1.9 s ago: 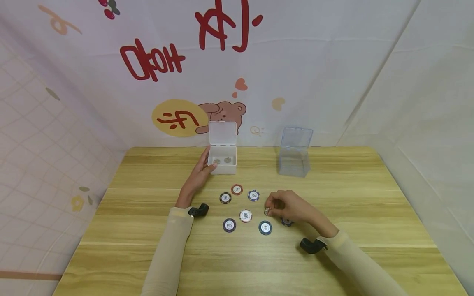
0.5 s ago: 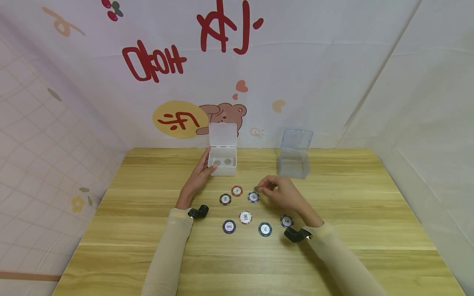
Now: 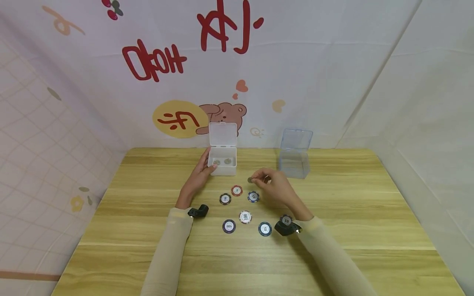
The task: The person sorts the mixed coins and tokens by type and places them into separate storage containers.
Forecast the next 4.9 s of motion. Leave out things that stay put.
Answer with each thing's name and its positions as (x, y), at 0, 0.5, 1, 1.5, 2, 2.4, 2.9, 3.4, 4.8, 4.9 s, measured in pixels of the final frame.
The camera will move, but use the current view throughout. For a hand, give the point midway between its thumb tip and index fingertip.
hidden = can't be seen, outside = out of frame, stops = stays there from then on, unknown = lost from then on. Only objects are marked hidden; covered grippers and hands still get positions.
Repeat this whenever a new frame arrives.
silver coin: (250, 180) (246, 173) (242, 167) (237, 157) (232, 148) (230, 163) hidden hidden hidden hidden
right hand: (253, 181) (248, 174) (244, 167) (239, 158) (234, 149) (233, 149) (240, 148) (250, 149) (291, 152) (293, 152)

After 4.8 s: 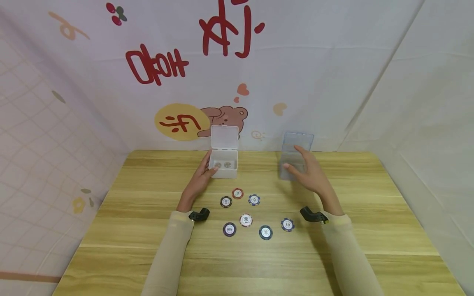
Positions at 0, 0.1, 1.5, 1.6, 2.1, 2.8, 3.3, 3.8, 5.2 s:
left hand: (214, 158) (214, 158) (213, 158) (214, 158) (212, 158) (208, 166) (211, 176) (217, 186) (229, 203)
right hand: (292, 155) (294, 155) (310, 162) stops

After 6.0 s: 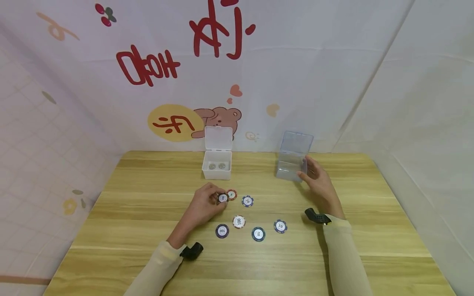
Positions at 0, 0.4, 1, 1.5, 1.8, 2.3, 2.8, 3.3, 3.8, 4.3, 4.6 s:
black poker chip: (223, 197) (231, 191) (244, 179) (256, 171) (265, 166) (274, 162) (280, 159) (285, 158) (284, 171) stops
left hand: (226, 200) (234, 193) (247, 181) (261, 172) (269, 168) (279, 163) (286, 160) (290, 159) (289, 157) (284, 157) (280, 157)

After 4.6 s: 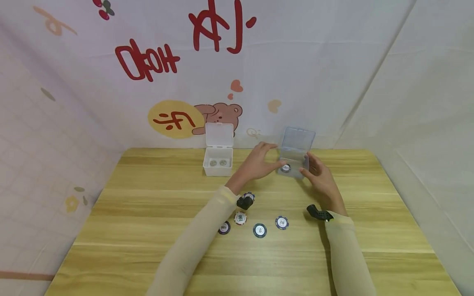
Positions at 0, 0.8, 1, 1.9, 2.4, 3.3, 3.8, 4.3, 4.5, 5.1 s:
red poker chip: (234, 194) (234, 194) (234, 194) (234, 194) (233, 192) (233, 192) (237, 192) (244, 188) (247, 186) (256, 175)
left hand: (282, 154) (271, 168) (267, 173) (243, 188) (235, 192) (235, 194) (240, 194) (247, 191) (250, 188) (260, 177)

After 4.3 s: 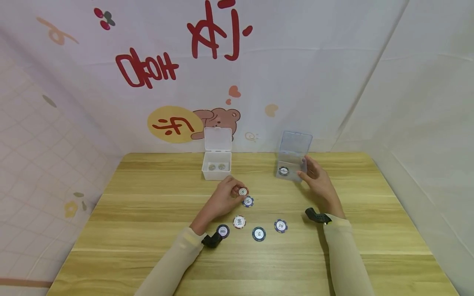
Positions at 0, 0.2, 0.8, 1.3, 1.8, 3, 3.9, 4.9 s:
red poker chip: (243, 192) (246, 189) (255, 178) (263, 171) (270, 166) (283, 156) (283, 166) (283, 166)
left hand: (246, 194) (248, 191) (259, 180) (266, 173) (274, 167) (287, 157) (285, 153) (274, 159)

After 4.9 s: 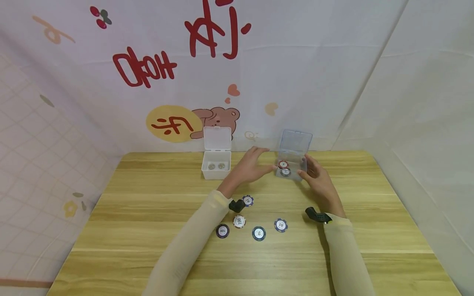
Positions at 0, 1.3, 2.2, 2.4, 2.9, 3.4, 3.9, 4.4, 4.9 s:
blue and white poker chip: (248, 201) (248, 201) (248, 201) (248, 201) (248, 202) (247, 201) (248, 198) (253, 192) (259, 184)
left hand: (273, 158) (260, 179) (250, 200) (250, 202) (249, 203) (249, 204) (249, 201) (254, 195) (261, 186)

